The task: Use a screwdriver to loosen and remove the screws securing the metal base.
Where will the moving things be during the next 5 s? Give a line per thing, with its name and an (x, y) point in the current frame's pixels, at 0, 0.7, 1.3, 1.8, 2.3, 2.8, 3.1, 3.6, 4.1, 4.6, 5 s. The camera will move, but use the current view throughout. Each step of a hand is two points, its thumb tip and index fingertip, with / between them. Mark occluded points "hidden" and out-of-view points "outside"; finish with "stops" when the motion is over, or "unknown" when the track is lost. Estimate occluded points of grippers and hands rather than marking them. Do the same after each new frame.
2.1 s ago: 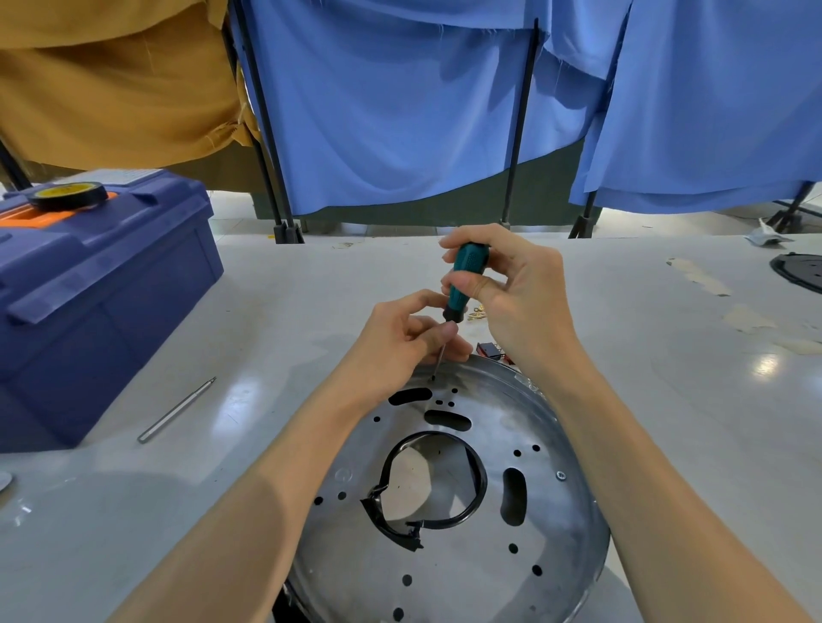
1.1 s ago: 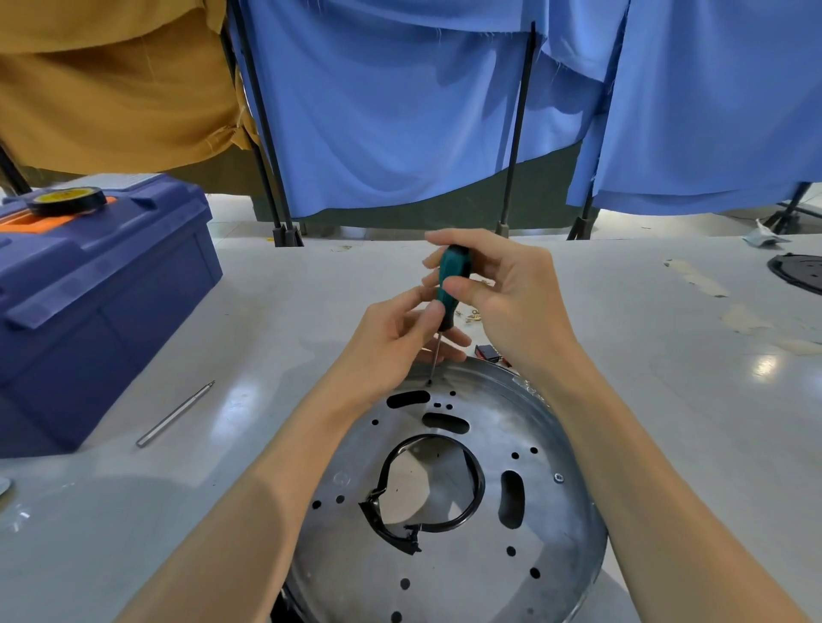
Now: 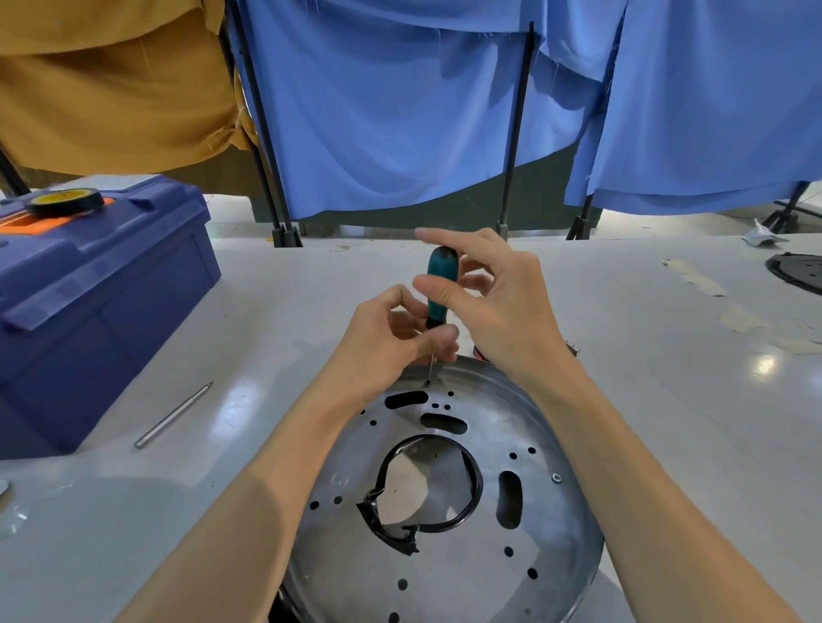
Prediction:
teal-handled screwdriver: (438, 301) (437, 300) (438, 297) (443, 298) (503, 301) (477, 353) stops
long silver screw: (428, 383) (428, 383) (428, 383) (428, 383) hidden hidden hidden hidden hidden hidden (446, 353)
left hand: (448, 324)/(435, 314) (449, 326)/(445, 312) (437, 322)/(440, 316) (457, 355)/(434, 319) (417, 373)/(438, 366) (415, 359)/(429, 356) (418, 367)/(436, 366) (446, 386)/(449, 370) (440, 373)/(449, 365) (421, 356)/(422, 355) (430, 325)/(433, 322)
right hand: (420, 275)/(420, 228) (421, 277)/(418, 233) (423, 273)/(418, 235) (427, 277)/(431, 221) (451, 315)/(447, 306) (453, 370)/(453, 371) (451, 368)/(452, 374) (467, 364)/(463, 372) (467, 365)/(463, 372) (450, 370)/(462, 374) (447, 364)/(451, 369)

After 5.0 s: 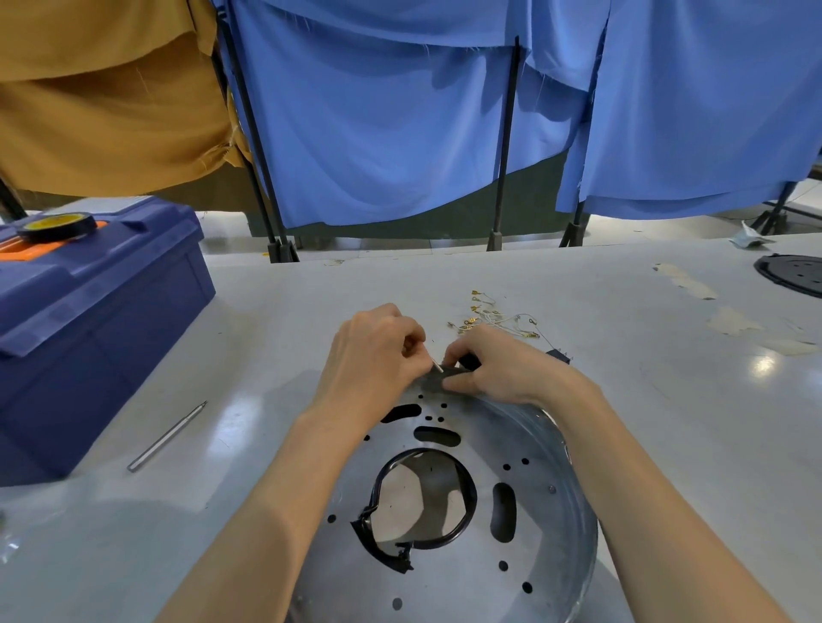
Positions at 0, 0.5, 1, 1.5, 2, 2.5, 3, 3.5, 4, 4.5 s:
teal-handled screwdriver: (471, 362) (496, 334) (552, 359) (555, 345) (528, 361) (527, 344) (499, 347) (504, 349) (552, 257) (472, 301)
round perforated metal base: (433, 507) (432, 507) (433, 506) (433, 506) (427, 496) (429, 487) (424, 482) (440, 486) (452, 487) (455, 485)
black plastic ring: (426, 523) (426, 523) (426, 523) (426, 523) (426, 511) (429, 503) (425, 498) (443, 502) (456, 503) (458, 502)
long silver screw: (437, 366) (450, 339) (540, 387) (546, 388) (546, 388) (546, 388) hidden hidden hidden hidden
left hand: (420, 338)/(423, 335) (429, 329)/(436, 326) (421, 367)/(431, 351) (420, 369)/(428, 358) (397, 370)/(394, 360) (407, 372)/(394, 360) (433, 381)/(435, 331) (414, 397)/(379, 365) (424, 396)/(421, 360) (424, 394)/(420, 352)
right hand: (439, 376)/(443, 381) (456, 355)/(464, 363) (550, 392)/(555, 380) (495, 371)/(540, 378) (498, 407)/(521, 392) (476, 380)/(501, 372) (459, 365)/(477, 376) (464, 368)/(487, 378) (532, 238)/(538, 179) (467, 275)/(485, 256)

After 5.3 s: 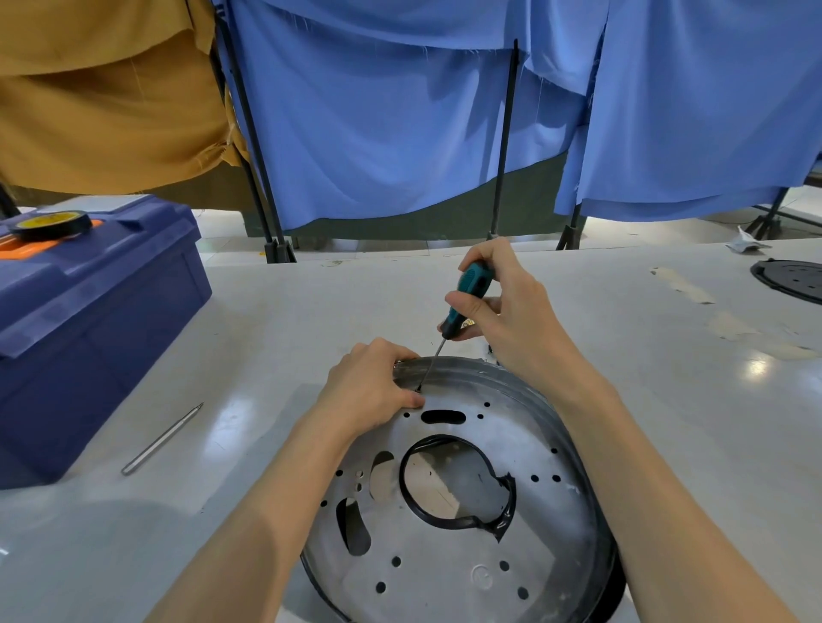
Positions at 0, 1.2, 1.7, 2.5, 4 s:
teal-handled screwdriver: (460, 310) (440, 302) (442, 308) stops
left hand: (426, 397)/(423, 357) (430, 319)/(449, 316) (439, 321)/(449, 330) (445, 323)/(443, 328) (451, 328)/(436, 334)
right hand: (448, 291)/(463, 269) (426, 297)/(429, 257) (435, 297)/(427, 255) (451, 291)/(434, 239) (433, 294)/(423, 250)

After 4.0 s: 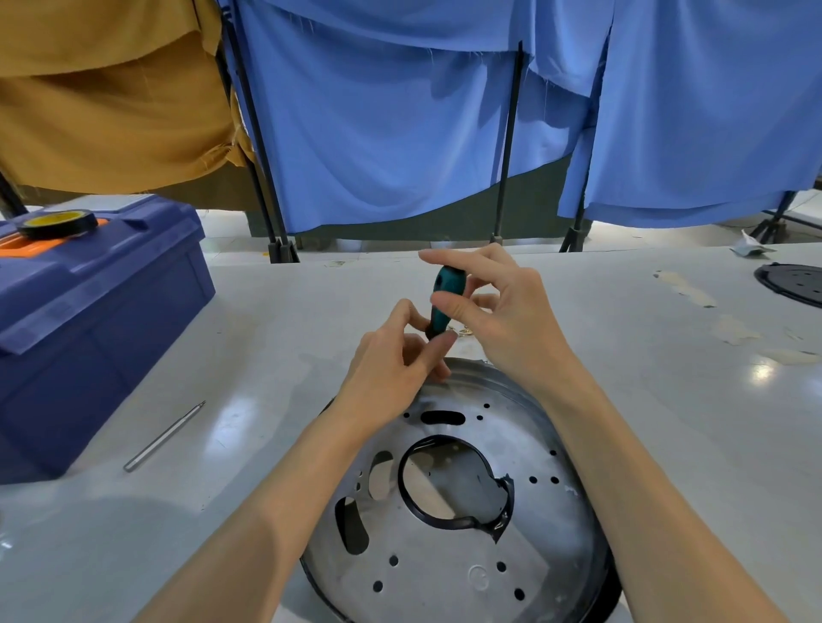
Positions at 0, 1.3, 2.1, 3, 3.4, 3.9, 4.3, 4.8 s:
left hand: (451, 329)/(437, 335) (453, 335)/(436, 335) (449, 332)/(438, 335) (445, 327)/(436, 337) (444, 326)/(439, 336) (442, 328)/(447, 325) (443, 326)/(445, 326) (433, 324)/(445, 324)
right hand: (434, 295)/(425, 251) (453, 297)/(436, 247) (446, 294)/(434, 251) (458, 298)/(432, 255) (453, 295)/(434, 247) (460, 294)/(434, 252) (456, 292)/(434, 254) (446, 288)/(431, 261)

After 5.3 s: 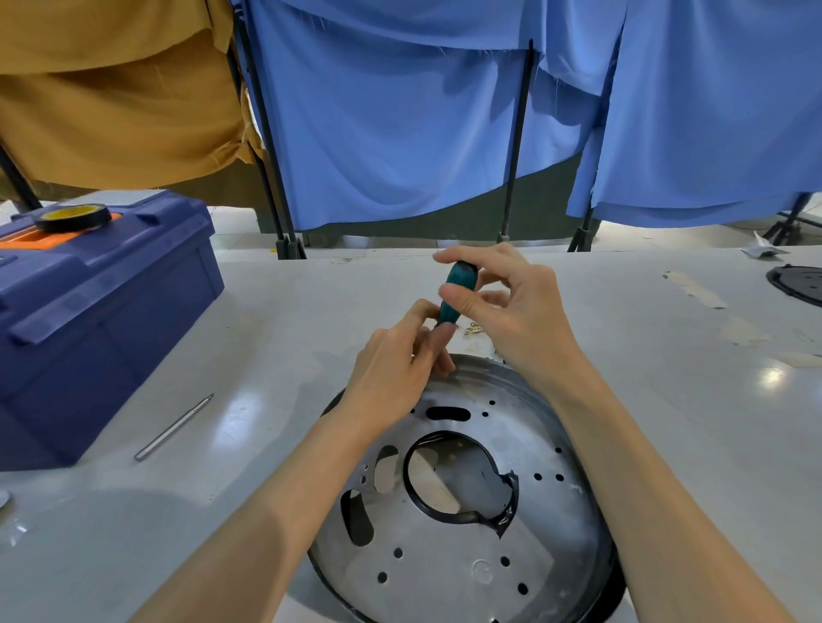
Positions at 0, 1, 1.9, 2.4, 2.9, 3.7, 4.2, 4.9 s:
teal-handled screwdriver: (450, 308) (452, 304) (450, 306) (452, 304) (449, 304) (536, 265) (496, 339) (487, 366)
left hand: (453, 321)/(452, 319) (451, 322)/(454, 319) (448, 324)/(447, 323) (447, 323)/(448, 319) (451, 325)/(447, 321) (404, 379)/(438, 367) (417, 379)/(439, 365) (425, 364)/(427, 364)
right hand: (441, 286)/(439, 250) (463, 292)/(445, 249) (448, 284)/(440, 251) (454, 282)/(445, 242) (450, 287)/(438, 247) (511, 242)/(489, 206) (465, 363)/(468, 346) (470, 394)/(457, 371)

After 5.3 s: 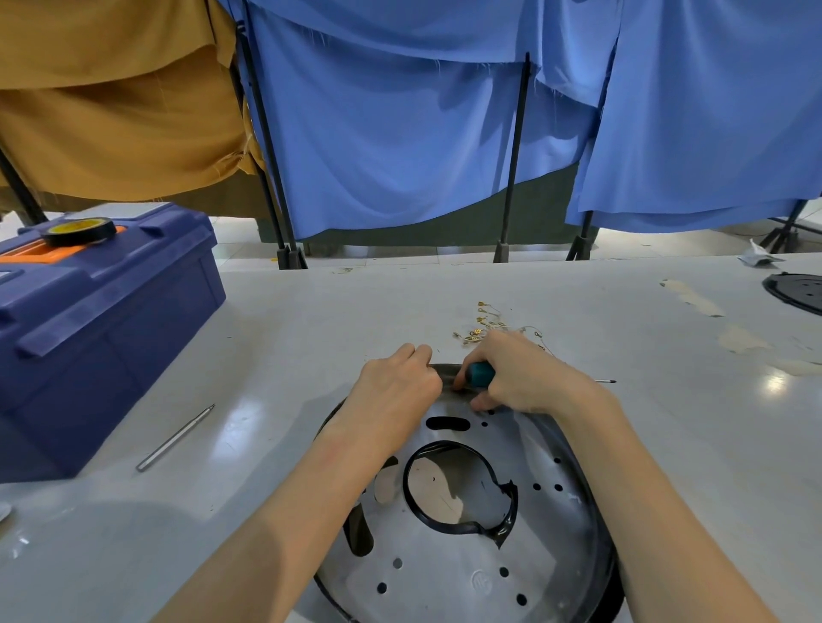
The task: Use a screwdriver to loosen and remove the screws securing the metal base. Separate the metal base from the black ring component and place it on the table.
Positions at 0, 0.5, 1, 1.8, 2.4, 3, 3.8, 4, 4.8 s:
teal-handled screwdriver: (485, 375) (485, 373) (485, 374) (489, 343) (581, 370) (554, 362) (584, 324) (574, 315) (536, 328)
round perforated metal base: (459, 495) (458, 494) (459, 495) (460, 494) (458, 497) (457, 497) (458, 385) (444, 363) (325, 340)
long silver screw: hidden hidden hidden (449, 355) (560, 396) stops
left hand: (400, 381)/(422, 378) (403, 379)/(429, 374) (408, 373)/(429, 362) (450, 344)/(452, 346) (437, 382)/(439, 350) (405, 375)/(388, 376) (362, 334)/(330, 360) (338, 342)/(320, 369) (281, 371)/(280, 379)
right hand: (467, 404)/(455, 382) (467, 403)/(461, 384) (465, 401)/(461, 381) (455, 368)/(459, 364) (577, 396)/(581, 391) (505, 387)/(540, 392) (553, 348)/(591, 340) (528, 314)/(572, 334) (492, 327)/(505, 344)

